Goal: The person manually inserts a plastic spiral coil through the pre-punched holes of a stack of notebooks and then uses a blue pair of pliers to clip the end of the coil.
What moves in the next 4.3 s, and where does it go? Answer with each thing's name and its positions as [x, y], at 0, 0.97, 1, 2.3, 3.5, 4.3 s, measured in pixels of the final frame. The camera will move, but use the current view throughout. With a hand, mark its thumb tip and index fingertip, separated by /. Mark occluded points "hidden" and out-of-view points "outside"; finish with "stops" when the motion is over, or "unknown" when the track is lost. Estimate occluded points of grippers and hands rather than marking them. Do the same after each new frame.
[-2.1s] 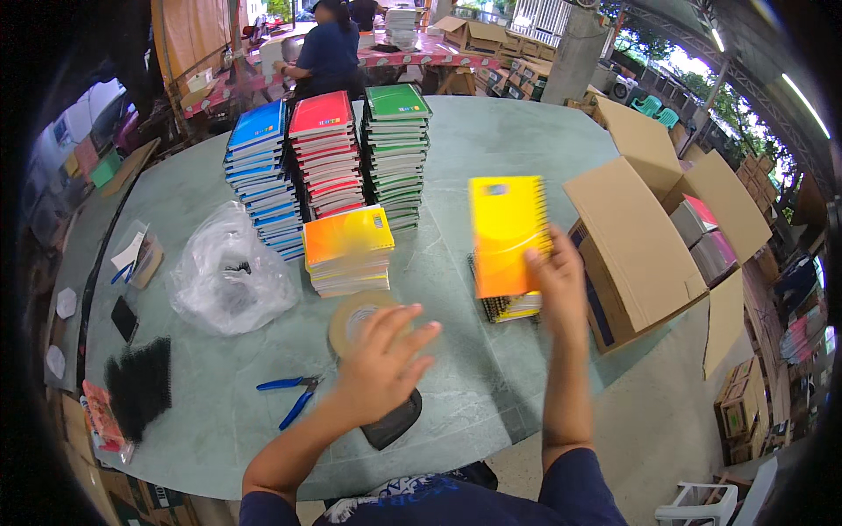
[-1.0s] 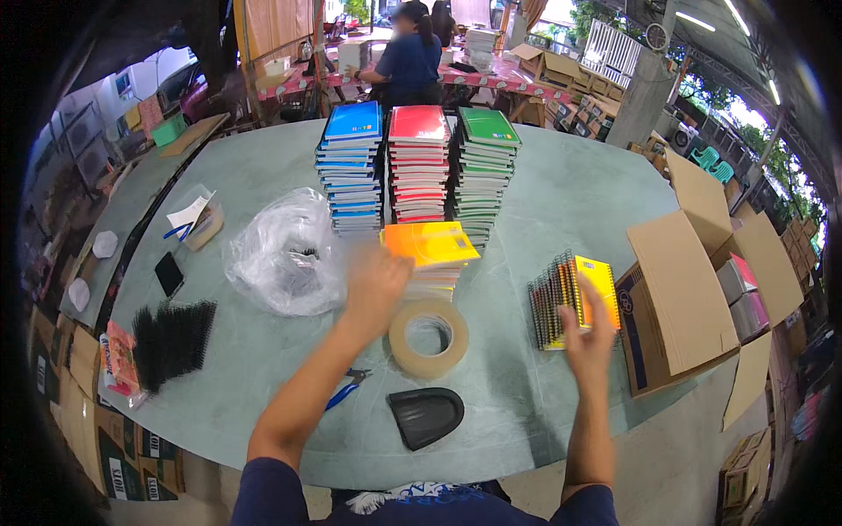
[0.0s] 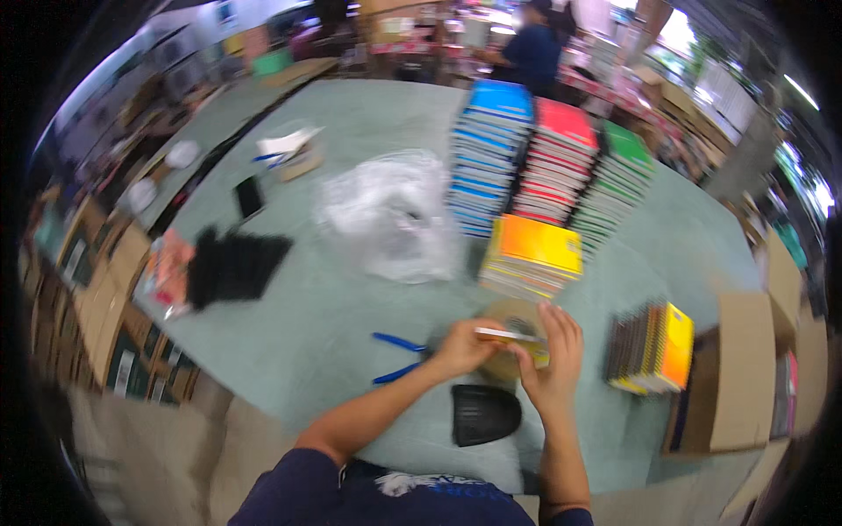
black rubber pad: [484, 414] [484, 414] [484, 414] [484, 414] [486, 366] [513, 376]
black spiral coil: hidden [277, 233] [272, 248] [464, 317] [454, 310] [481, 322]
left hand: [500, 348]/[504, 338] [259, 260]/[254, 254] [261, 257]/[257, 249] [465, 325]/[457, 317] [468, 354]/[494, 338] [493, 367]/[519, 349]
right hand: [527, 330]/[541, 313] [508, 329]/[509, 318] [505, 329]/[508, 318] [497, 331]/[492, 317] [530, 348]/[528, 334] [522, 353]/[519, 335]

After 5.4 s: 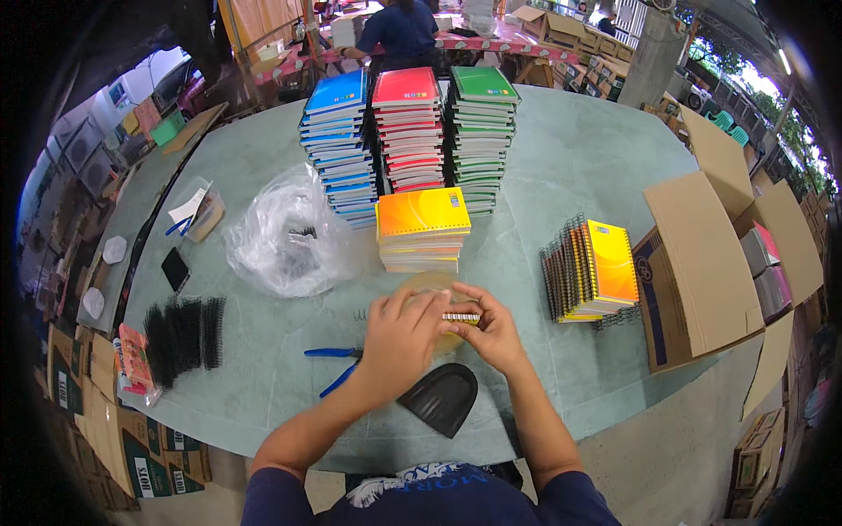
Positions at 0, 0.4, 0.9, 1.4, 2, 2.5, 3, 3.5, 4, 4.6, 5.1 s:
yellow-orange notebook: [441, 320] [415, 313] [443, 305] [615, 253] [609, 255] [611, 262] stops
yellow-orange notebook: [422, 212] [422, 212] [422, 212] [422, 212] [422, 214] [441, 312] [434, 316] [426, 309] [421, 306] [425, 305] [429, 308]
black spiral coil: [418, 316] [409, 304] [429, 297] [595, 250] [589, 255] stops
black spiral coil: hidden hidden hidden hidden hidden hidden hidden [204, 335] [340, 314] [307, 313] [380, 303]
black spiral coil: hidden hidden hidden hidden hidden hidden hidden hidden [278, 372] [287, 388] [287, 388]
left hand: [438, 331]/[443, 309] [468, 328]/[471, 309] [464, 312]/[465, 295] [432, 311]/[429, 300] [397, 255]/[397, 234] [405, 318]/[406, 302] [293, 330]/[288, 322] [220, 347]/[216, 345] [352, 315]/[357, 293] [318, 315]/[315, 300] [384, 317]/[383, 312]
right hand: [448, 322]/[443, 308] [454, 328]/[448, 323] [477, 321]/[468, 300] [604, 295]/[607, 270] [583, 300]/[595, 277] [457, 316]/[458, 304] [435, 320]/[421, 308] [428, 309]/[419, 300] [411, 307]/[410, 296] [413, 299]/[410, 290] [410, 309]/[407, 301]

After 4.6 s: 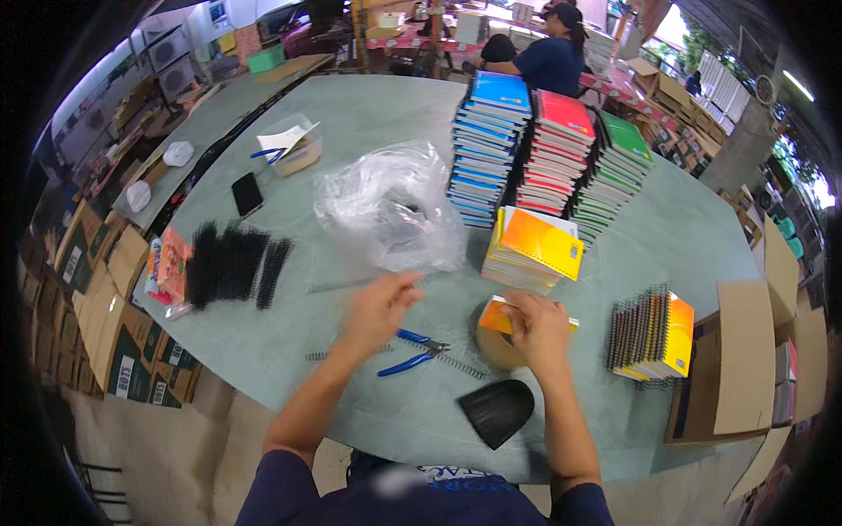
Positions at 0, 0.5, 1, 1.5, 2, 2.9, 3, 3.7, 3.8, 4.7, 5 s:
yellow-orange notebook: [520, 320] [526, 324] [526, 326] [528, 326] [524, 315] [525, 328] [522, 329] [522, 329] [529, 336] [515, 333] [515, 334]
black rubber pad: [497, 412] [497, 412] [497, 412] [497, 412] [478, 310] [501, 340] [492, 302] [521, 349] [531, 345] [475, 420] [475, 420]
black spiral coil: [401, 289] [471, 304] [469, 303] [452, 280] [451, 286] [449, 298] [452, 298] [469, 301] [469, 302] stops
left hand: [413, 296]/[414, 279] [475, 318]/[473, 312] [469, 321]/[463, 310] [485, 318]/[476, 299] [479, 328]/[476, 285] [496, 331]/[508, 312] [497, 309]/[505, 284] [525, 340]/[541, 316] [530, 329]/[547, 304] [534, 344]/[538, 332] [533, 340]/[537, 328]
right hand: [509, 310]/[509, 301] [504, 319]/[505, 310] [490, 312]/[495, 303] [488, 316]/[494, 300] [535, 321]/[532, 309] [531, 337]/[528, 324] [528, 340]/[526, 326] [525, 341]/[520, 324] [525, 344]/[517, 327] [533, 345]/[534, 330] [536, 344]/[538, 329]

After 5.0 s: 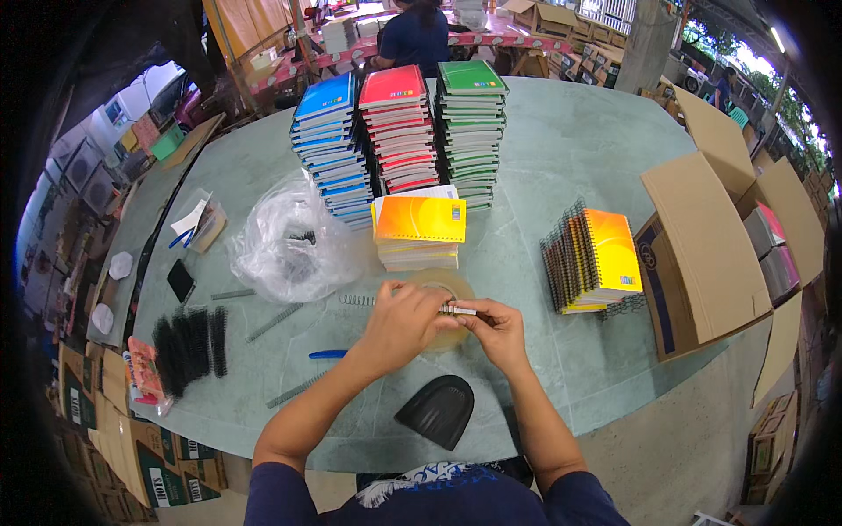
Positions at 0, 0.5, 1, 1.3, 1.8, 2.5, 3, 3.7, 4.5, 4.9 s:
yellow-orange notebook: [437, 316] [438, 312] [440, 314] [440, 316] [419, 309] [620, 240] [621, 241] [607, 245] stops
yellow-orange notebook: [420, 220] [420, 220] [420, 220] [420, 220] [420, 220] [420, 220] [420, 220] [419, 221] [432, 316] [430, 314]
black spiral coil: [395, 304] [409, 303] [430, 306] [432, 306] [415, 293] [632, 225] [640, 245] [582, 243] stops
left hand: [445, 317]/[444, 304] [442, 320]/[438, 299] [441, 319]/[432, 293] [442, 320]/[438, 292] [467, 318]/[474, 304] [458, 288]/[450, 252] [607, 291]/[611, 273] [405, 245]/[404, 216] [412, 327]/[408, 314] [420, 332]/[415, 315]
right hand: [458, 318]/[453, 303] [449, 314]/[458, 292] [459, 319]/[449, 307] [457, 318]/[453, 309] [466, 319]/[464, 314] [644, 271]/[644, 252] [664, 275]/[646, 253] [618, 287]/[606, 279] [459, 322]/[462, 294] [445, 333]/[445, 310]

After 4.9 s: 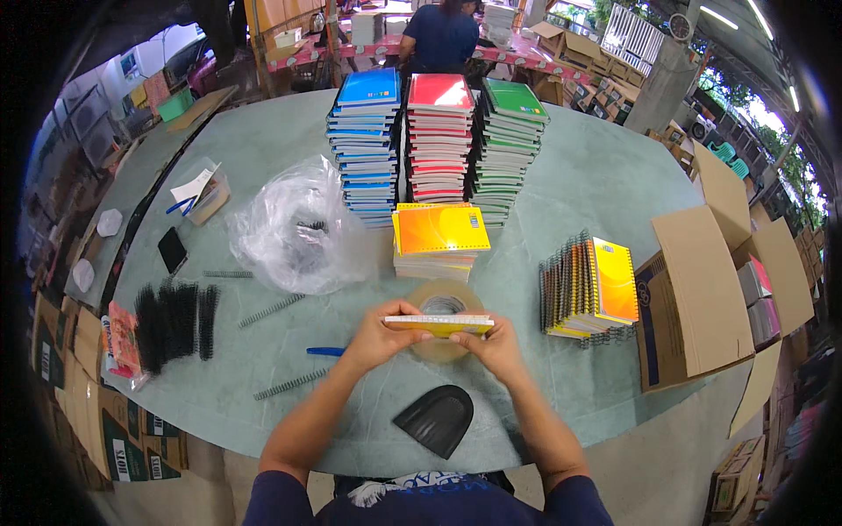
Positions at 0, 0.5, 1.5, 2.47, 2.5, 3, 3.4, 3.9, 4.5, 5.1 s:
yellow-orange notebook: [438, 323] [437, 330] [436, 317] [437, 318] [436, 318] [438, 315] [445, 320] [450, 324] [457, 333] [456, 325]
black rubber pad: [435, 419] [435, 419] [435, 419] [435, 419] [435, 419] [442, 418] [415, 374] [426, 375] [454, 350] [431, 399]
black spiral coil: [272, 309] [272, 309] [322, 334] [375, 316] [379, 317] [364, 290] [371, 303] [404, 314] [407, 318] [445, 320]
left hand: [424, 340]/[421, 322] [427, 345]/[423, 331] [327, 333]/[337, 329] [378, 325]/[376, 315] [379, 333]/[378, 322] [435, 406]/[432, 384] [390, 367]/[409, 338] [419, 365]/[441, 342] [435, 340]/[454, 312] [438, 327]/[442, 305]
right hand: [448, 344]/[450, 321] [447, 333]/[463, 297] [431, 325]/[426, 312] [413, 322]/[413, 311] [411, 322]/[413, 310] [404, 307]/[404, 291] [460, 319]/[457, 308] [462, 328]/[457, 316] [457, 344]/[446, 325] [461, 325]/[455, 312]

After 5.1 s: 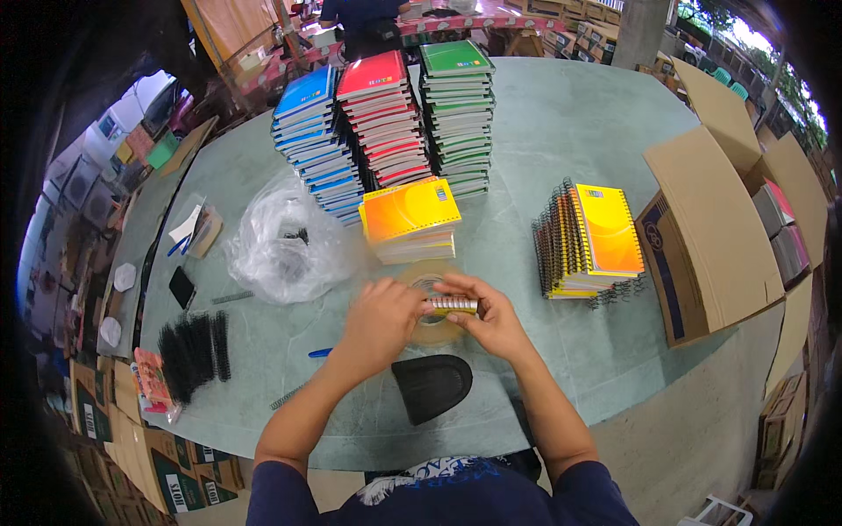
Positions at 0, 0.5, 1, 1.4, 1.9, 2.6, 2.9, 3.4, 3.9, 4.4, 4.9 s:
yellow-orange notebook: [434, 308] [417, 308] [473, 284] [606, 225] stops
yellow-orange notebook: [410, 209] [410, 209] [410, 209] [410, 209] [413, 214] [434, 305] [449, 284] [504, 290] [409, 205] [444, 200] [423, 302]
white punched sheet: hidden hidden hidden hidden hidden [423, 250] [423, 250] [407, 222] hidden hidden hidden
black spiral coil: [424, 304] [412, 300] [469, 287] [579, 225] stops
black spiral coil: hidden hidden hidden hidden hidden hidden hidden hidden hidden [237, 299] [367, 318]
left hand: [423, 312]/[422, 289] [465, 319]/[469, 300] [455, 309]/[449, 278] [433, 311]/[428, 286] [393, 258]/[389, 239] [255, 305]/[250, 295] [327, 286]/[315, 270] [382, 240]/[366, 230] [281, 233]/[291, 237] [215, 289]/[222, 284] [378, 321]/[375, 306]
right hand: [448, 306]/[439, 293] [452, 315]/[446, 309] [507, 308]/[486, 276] [590, 272]/[599, 238] [492, 293]/[488, 271] [449, 305]/[444, 292] [456, 284]/[460, 273] [512, 295]/[515, 285] [401, 224]/[411, 208] [451, 196]/[438, 182] [421, 300]/[419, 289]

